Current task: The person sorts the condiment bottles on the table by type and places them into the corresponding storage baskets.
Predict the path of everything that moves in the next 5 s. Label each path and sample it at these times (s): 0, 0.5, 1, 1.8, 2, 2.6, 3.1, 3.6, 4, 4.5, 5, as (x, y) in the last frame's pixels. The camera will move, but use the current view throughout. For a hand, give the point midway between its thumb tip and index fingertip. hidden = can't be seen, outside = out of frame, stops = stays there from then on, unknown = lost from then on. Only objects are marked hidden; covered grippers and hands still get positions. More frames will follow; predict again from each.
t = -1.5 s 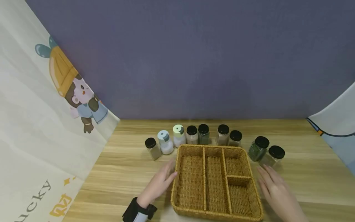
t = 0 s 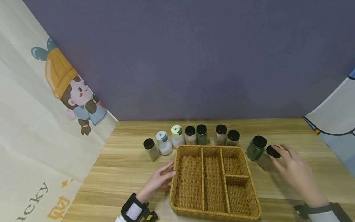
black-lidded jar of brown spice: (268, 157) (269, 157) (270, 157) (270, 157) (269, 157) (266, 152) (260, 147) (249, 145) (243, 147) (238, 149) (235, 151)
right hand: (274, 152) (272, 152) (272, 151) (272, 152) (271, 151) (268, 146) (262, 141) (249, 139) (243, 142) (238, 145) (236, 148)

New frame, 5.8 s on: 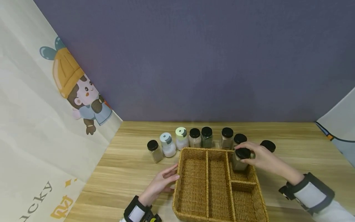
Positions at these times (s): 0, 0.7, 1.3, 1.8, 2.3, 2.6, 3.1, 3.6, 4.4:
right hand: (241, 156) (239, 158) (240, 159) (239, 159) (240, 158) (244, 156) (255, 148) (264, 142) (266, 145)

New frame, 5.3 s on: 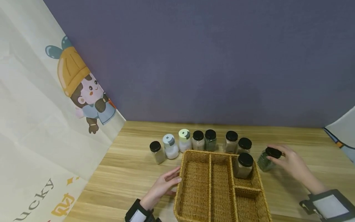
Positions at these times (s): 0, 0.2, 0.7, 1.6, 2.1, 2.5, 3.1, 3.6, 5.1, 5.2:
black-lidded jar of green herbs: (269, 159) (269, 159) (268, 159) (270, 152) (272, 152) (271, 154) (271, 161) (268, 170) (260, 193) (260, 194)
right hand: (271, 152) (271, 152) (271, 151) (272, 145) (274, 145) (273, 149) (272, 157) (267, 167) (260, 197) (259, 198)

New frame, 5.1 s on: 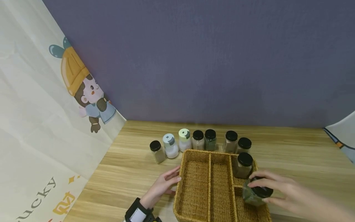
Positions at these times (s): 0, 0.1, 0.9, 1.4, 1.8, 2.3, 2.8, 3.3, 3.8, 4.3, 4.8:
black-lidded jar of green herbs: (257, 192) (257, 193) (254, 196) (252, 198) (251, 199) stops
right hand: (259, 196) (258, 197) (256, 201) (254, 203) (253, 204) (252, 204) (252, 204) (250, 204) (248, 205) (248, 191) (250, 170)

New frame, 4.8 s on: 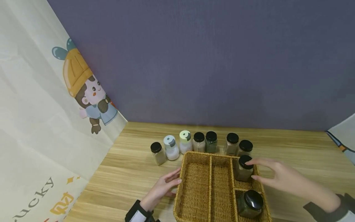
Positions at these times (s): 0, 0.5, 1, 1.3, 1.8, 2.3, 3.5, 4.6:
black-lidded jar of brown spice: (245, 149) (245, 149) (245, 149) (245, 149) (245, 149) (244, 149) (245, 148) (254, 144)
right hand: (252, 173) (251, 155) (250, 146) (247, 144) (245, 145) (243, 148) (244, 148) (255, 140)

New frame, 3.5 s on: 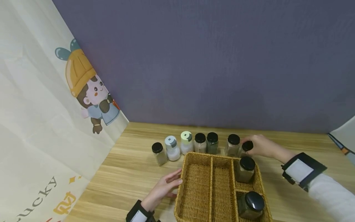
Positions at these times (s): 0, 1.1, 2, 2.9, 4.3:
black-lidded jar of brown spice: (246, 149) (255, 144) (259, 143) (259, 152) (257, 170)
right hand: (245, 149) (256, 141) (260, 138) (262, 147) (258, 169)

